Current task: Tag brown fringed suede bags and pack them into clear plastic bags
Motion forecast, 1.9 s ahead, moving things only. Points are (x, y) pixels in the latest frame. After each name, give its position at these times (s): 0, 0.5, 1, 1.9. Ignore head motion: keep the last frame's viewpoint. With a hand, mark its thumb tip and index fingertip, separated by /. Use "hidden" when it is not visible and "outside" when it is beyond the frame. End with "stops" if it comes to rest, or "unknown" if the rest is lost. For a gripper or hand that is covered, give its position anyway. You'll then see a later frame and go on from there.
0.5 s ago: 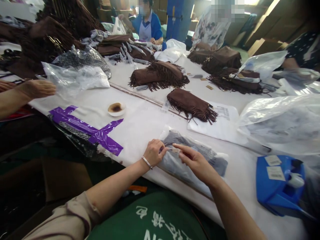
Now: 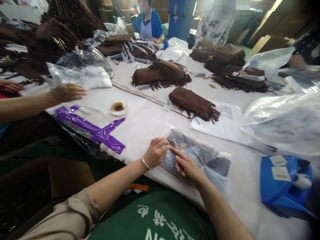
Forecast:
right hand: (176, 156)/(172, 149) (180, 156)/(175, 147) (175, 158)/(171, 150) (178, 147)/(179, 133)

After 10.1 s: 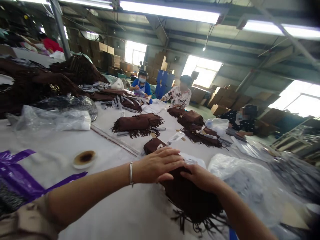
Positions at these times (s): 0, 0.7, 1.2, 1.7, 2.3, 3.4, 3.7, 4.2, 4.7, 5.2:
brown fringed suede bag: (189, 190) outside (186, 220) outside outside outside outside outside outside outside
left hand: (171, 178)/(183, 165) (153, 192)/(156, 191) (145, 213)/(159, 211) outside outside outside/(141, 221) outside/(113, 239) outside outside outside
right hand: (182, 173)/(178, 172) outside outside/(207, 239) outside outside/(179, 236) outside outside outside outside outside

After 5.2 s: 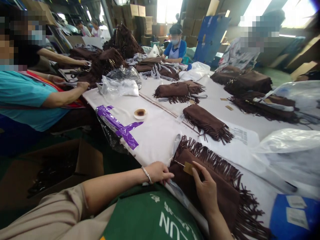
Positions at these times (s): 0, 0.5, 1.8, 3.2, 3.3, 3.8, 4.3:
brown fringed suede bag: (207, 187) (204, 182) (205, 180) (206, 181) (207, 182) (209, 193) (209, 194)
left hand: (174, 176)/(168, 183) (178, 143)/(174, 141) (167, 147)/(167, 154) (161, 150)/(160, 152) (161, 150)/(159, 152) (159, 155)/(158, 154) (158, 160)/(157, 159)
right hand: (193, 170)/(193, 163) (193, 162)/(194, 156) (166, 155)/(169, 148) (157, 170)/(153, 165) (152, 172)/(148, 165) (170, 179)/(169, 172) (168, 214)/(166, 199)

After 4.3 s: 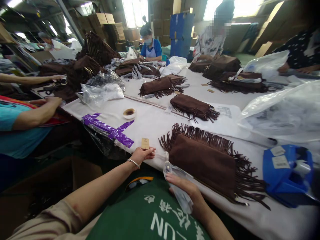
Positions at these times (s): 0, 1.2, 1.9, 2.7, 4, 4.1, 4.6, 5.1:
brown fringed suede bag: (206, 163) (199, 160) (203, 161) (203, 162) (204, 161) (204, 161) (203, 157) (204, 156)
left hand: (155, 150)/(154, 150) (159, 153)/(161, 153) (159, 150)/(159, 154) (159, 145)/(156, 144) (161, 146)/(164, 151) (162, 146)/(166, 150) (169, 141)/(180, 146) (171, 131)/(180, 132)
right hand: (174, 193)/(168, 180) (179, 183)/(171, 172) (227, 187)/(225, 182) (177, 176)/(171, 167) (184, 172)/(177, 156) (184, 171)/(177, 155) (192, 166)/(181, 151) (189, 169)/(178, 156)

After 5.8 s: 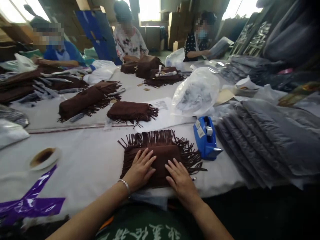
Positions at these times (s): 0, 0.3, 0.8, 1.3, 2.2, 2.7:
brown fringed suede bag: (155, 162) (157, 163) (158, 163) (153, 165) (153, 164) (148, 166)
left hand: (154, 171)/(158, 158) (171, 189)/(177, 170) (165, 183)/(178, 170) (155, 178)/(165, 171) (131, 137)/(135, 145) (138, 148)/(147, 145)
right hand: (169, 178)/(166, 165) (207, 180)/(198, 176) (197, 157)/(176, 154) (175, 155)/(171, 143) (168, 137)/(161, 142) (156, 147)/(152, 145)

